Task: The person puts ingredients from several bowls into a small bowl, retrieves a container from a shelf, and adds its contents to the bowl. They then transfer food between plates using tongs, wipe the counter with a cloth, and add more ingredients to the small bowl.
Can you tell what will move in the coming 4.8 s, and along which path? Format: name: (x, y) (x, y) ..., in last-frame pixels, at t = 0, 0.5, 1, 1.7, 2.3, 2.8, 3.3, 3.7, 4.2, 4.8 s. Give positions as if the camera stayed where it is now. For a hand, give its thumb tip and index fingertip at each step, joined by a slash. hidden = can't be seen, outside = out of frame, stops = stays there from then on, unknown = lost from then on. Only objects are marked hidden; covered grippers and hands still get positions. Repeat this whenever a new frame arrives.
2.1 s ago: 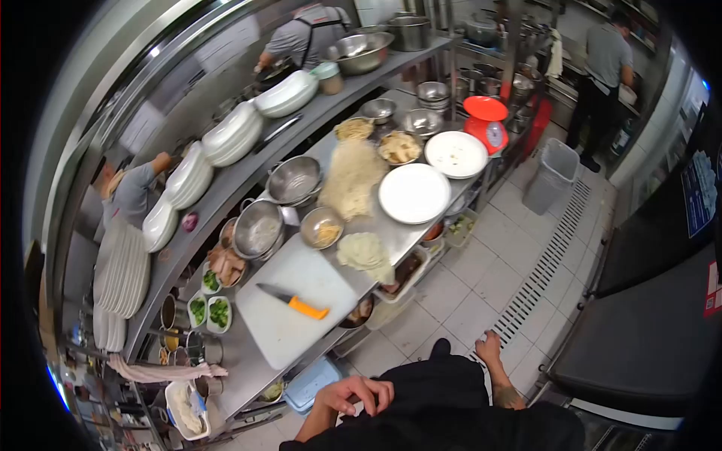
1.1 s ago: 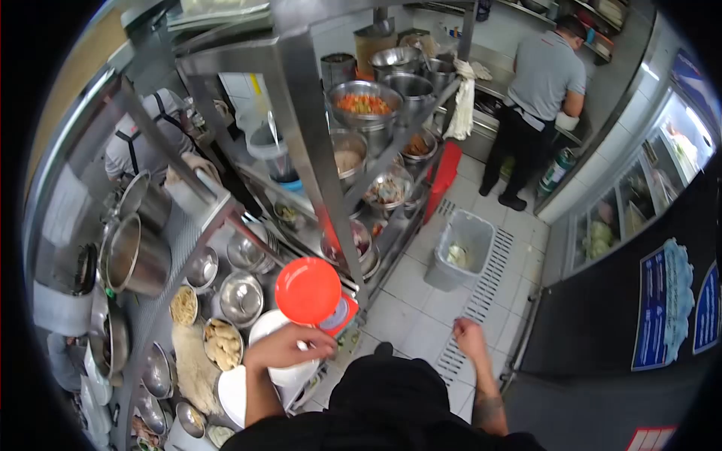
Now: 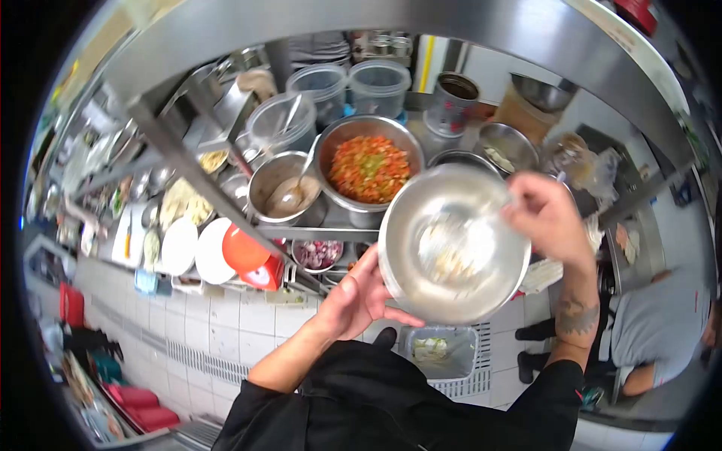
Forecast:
small steel mixing bowl: (453, 244) (375, 285) (356, 268) (304, 288) (311, 296) (319, 293) (306, 288) (343, 268) (344, 268) (332, 266)
steel bowl of diced peppers: (369, 163) (369, 163) (369, 163) (369, 163) (473, 141) (449, 178) stops
metal spoon: (299, 183) (299, 183) (299, 183) (299, 183) (299, 183) (287, 192) (358, 132) (385, 190) (363, 167) (343, 198)
left hand: (351, 282)/(404, 240) (339, 309)/(342, 273) (302, 281)/(323, 260) (262, 299)/(280, 278) (272, 305)/(288, 286) (273, 305)/(293, 282) (259, 298)/(278, 275) (288, 275)/(310, 256) (284, 269)/(313, 269) (268, 268)/(300, 265)
right hand: (504, 211)/(517, 215) (363, 181)/(352, 150) (334, 189)/(337, 180) (352, 131)/(361, 107) (475, 114)/(484, 100) (299, 177)/(298, 173) (384, 135)/(383, 125) (389, 192)/(393, 187) (389, 179)/(395, 176) (377, 199)/(374, 190)

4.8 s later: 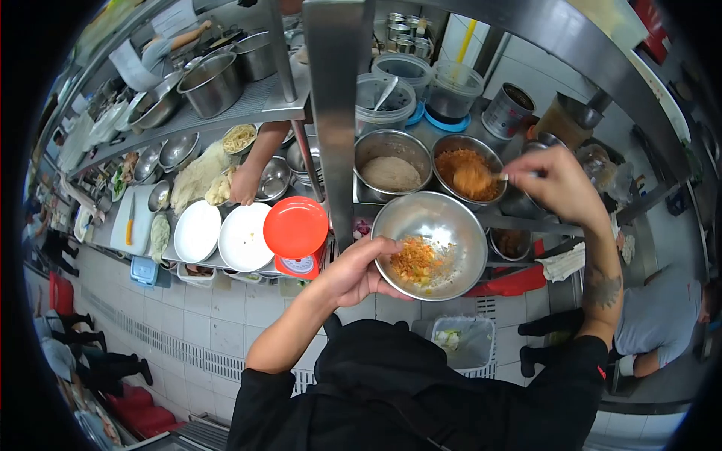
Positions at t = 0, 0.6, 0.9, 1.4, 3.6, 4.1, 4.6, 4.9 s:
small steel mixing bowl: (429, 246) (400, 253) (396, 251) (405, 262) hidden hidden hidden hidden
metal spoon: (481, 178) (392, 176) (411, 167) (408, 167) hidden hidden hidden hidden
left hand: (396, 243)/(413, 242) (355, 258)/(371, 252) (348, 257)/(366, 251) (368, 268)/(377, 254) (85, 391)/(86, 394) unknown
right hand: (516, 182)/(509, 175) (405, 170)/(403, 167) (441, 161)/(435, 159) (443, 162)/(442, 156) unknown

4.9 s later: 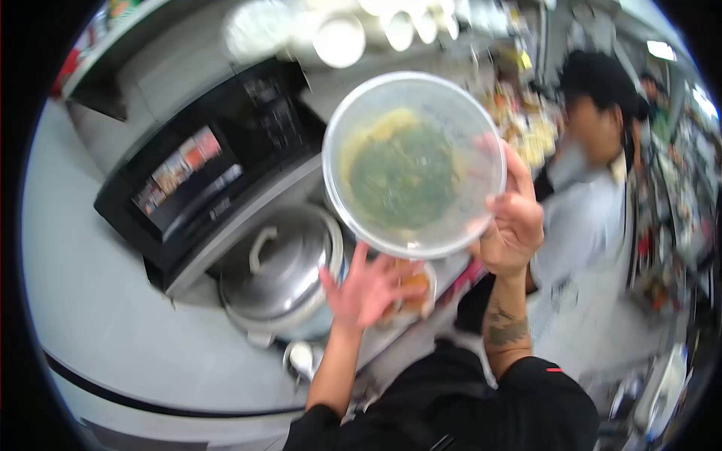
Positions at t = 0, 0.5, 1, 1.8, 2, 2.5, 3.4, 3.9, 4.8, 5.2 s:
clear plastic tub of chopped greens: (408, 175) outside hidden hidden hidden hidden hidden hidden hidden hidden
clear round plastic lid: (414, 161) outside hidden hidden hidden hidden hidden hidden hidden hidden
left hand: (316, 268)/(382, 232) outside/(532, 450) unknown
right hand: (481, 211)/(493, 186) outside unknown

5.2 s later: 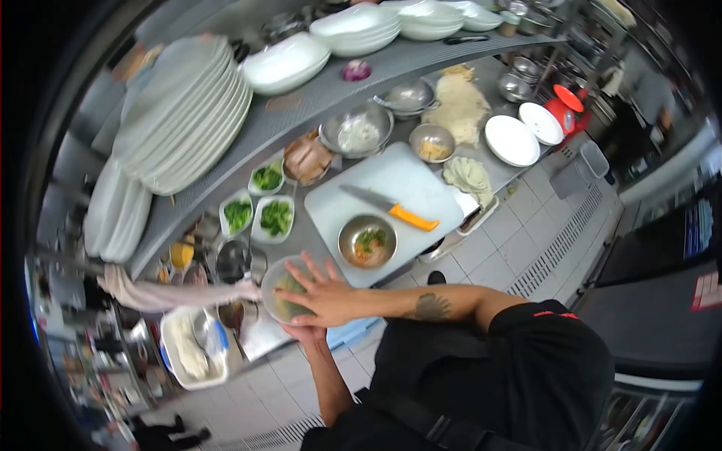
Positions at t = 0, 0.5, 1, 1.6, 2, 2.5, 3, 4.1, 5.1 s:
steel bowl of diced peppers: hidden hidden hidden hidden (617, 51) (608, 54) (612, 52) (591, 44) (591, 44)
clear plastic tub of chopped greens: (290, 291) (305, 249) (305, 249) (305, 249) hidden hidden hidden hidden hidden
clear round plastic lid: (293, 286) (303, 244) (303, 244) (303, 244) hidden hidden hidden hidden hidden
small steel mixing bowl: hidden hidden hidden hidden hidden (606, 40) (606, 40) (609, 54) (619, 82)
left hand: (275, 314)/(283, 284) (310, 298)/(308, 298) (470, 271)/(467, 272) (544, 104)/(542, 101) (506, 86)/(496, 75) (594, 95)/(593, 94) (614, 98)/(612, 97) (615, 108)/(613, 107) (617, 85)/(610, 86)
right hand: (300, 321)/(284, 289) (444, 264)/(435, 245) (552, 222)/(547, 213) (596, 164)/(591, 160) (624, 111)/(622, 110) (612, 54)/(613, 53) (612, 46)/(614, 45) (606, 48)/(601, 44) (604, 55)/(602, 54)

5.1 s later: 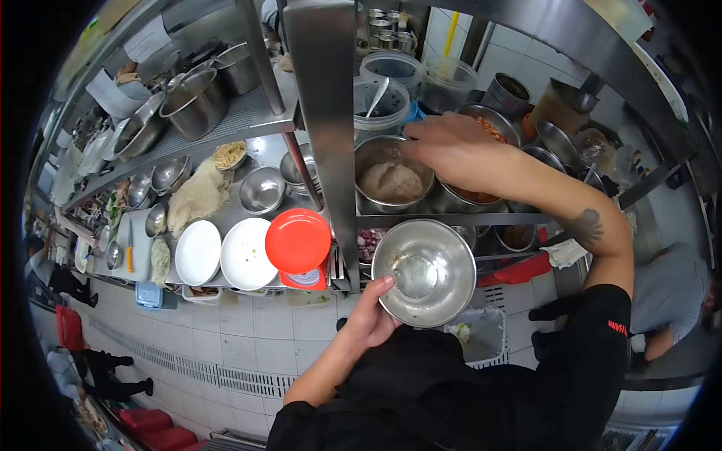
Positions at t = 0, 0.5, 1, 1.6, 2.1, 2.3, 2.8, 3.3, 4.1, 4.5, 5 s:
metal spoon: (395, 163) (436, 170) (482, 179) (489, 174) (477, 180) (492, 172) (482, 180) (478, 163) (492, 149) (491, 173) (485, 181)
small steel mixing bowl: (423, 273) (459, 254) (458, 254) (456, 250) (460, 250) (458, 251) (461, 249) (464, 249) stops
left hand: (389, 278)/(409, 265) (426, 245)/(450, 243) (417, 246)/(442, 244) (417, 246)/(442, 242) (422, 244)/(448, 241) (420, 246)/(446, 242) (421, 240)/(447, 236) (423, 242)/(445, 235) (428, 239)/(451, 234) stops
right hand: (433, 165)/(417, 158) (500, 177)/(506, 177) (527, 182)/(516, 175) (513, 171)/(504, 171) (492, 184)/(492, 182) (505, 175)/(502, 174) (500, 183)/(503, 182) (517, 177)/(511, 172) (509, 159)/(509, 154) (510, 175)/(504, 172) (504, 183)/(507, 181)

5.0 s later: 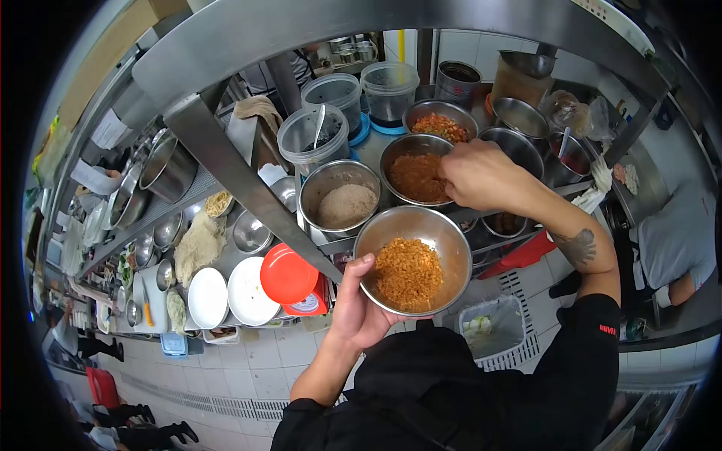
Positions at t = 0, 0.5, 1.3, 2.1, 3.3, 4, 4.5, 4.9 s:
metal spoon: (438, 180) (423, 150) (421, 158) (416, 180) (338, 217) (349, 266) (370, 279) (333, 212)
small steel mixing bowl: (412, 260) (414, 259) (410, 261) (405, 274) (347, 297) (352, 289) (361, 288) (376, 286)
left hand: (368, 256)/(405, 243) (370, 252)/(409, 241) (366, 267)/(399, 252) (356, 281)/(396, 265) (297, 308)/(342, 283) (297, 298)/(343, 276) (302, 293)/(345, 270) (317, 292)/(355, 270)
right hand: (455, 178)/(460, 175) (462, 155)/(461, 149) (466, 167)/(456, 158) (443, 170)/(439, 168) (354, 200)/(359, 197) (391, 235)/(377, 229) (434, 258)/(414, 252) (363, 207)/(361, 199)

